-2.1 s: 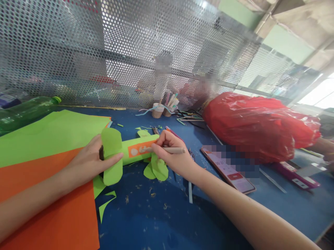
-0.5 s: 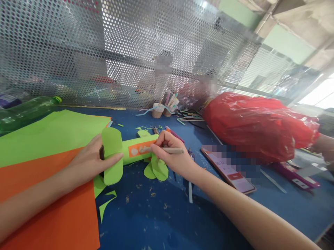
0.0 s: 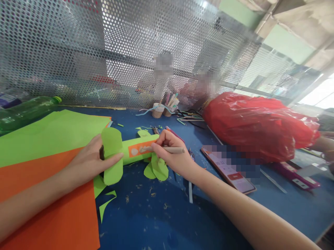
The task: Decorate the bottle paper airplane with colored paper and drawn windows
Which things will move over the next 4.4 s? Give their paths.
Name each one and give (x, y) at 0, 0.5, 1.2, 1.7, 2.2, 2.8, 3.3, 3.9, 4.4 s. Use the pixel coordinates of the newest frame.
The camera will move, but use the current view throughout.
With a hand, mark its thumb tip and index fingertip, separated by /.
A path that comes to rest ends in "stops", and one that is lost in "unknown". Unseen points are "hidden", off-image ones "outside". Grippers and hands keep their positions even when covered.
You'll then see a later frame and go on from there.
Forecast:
gray marker pen: (165, 149) (166, 148) (166, 147) (166, 147) (166, 148) (166, 149) (166, 149) (172, 144) (181, 140)
right hand: (152, 144)/(161, 147) (152, 143)/(161, 146) (153, 142)/(161, 145) (153, 143)/(162, 146) (153, 143)/(162, 146) (152, 143)/(161, 146) (153, 143)/(162, 147) (157, 137)/(163, 139) (167, 132)/(174, 136)

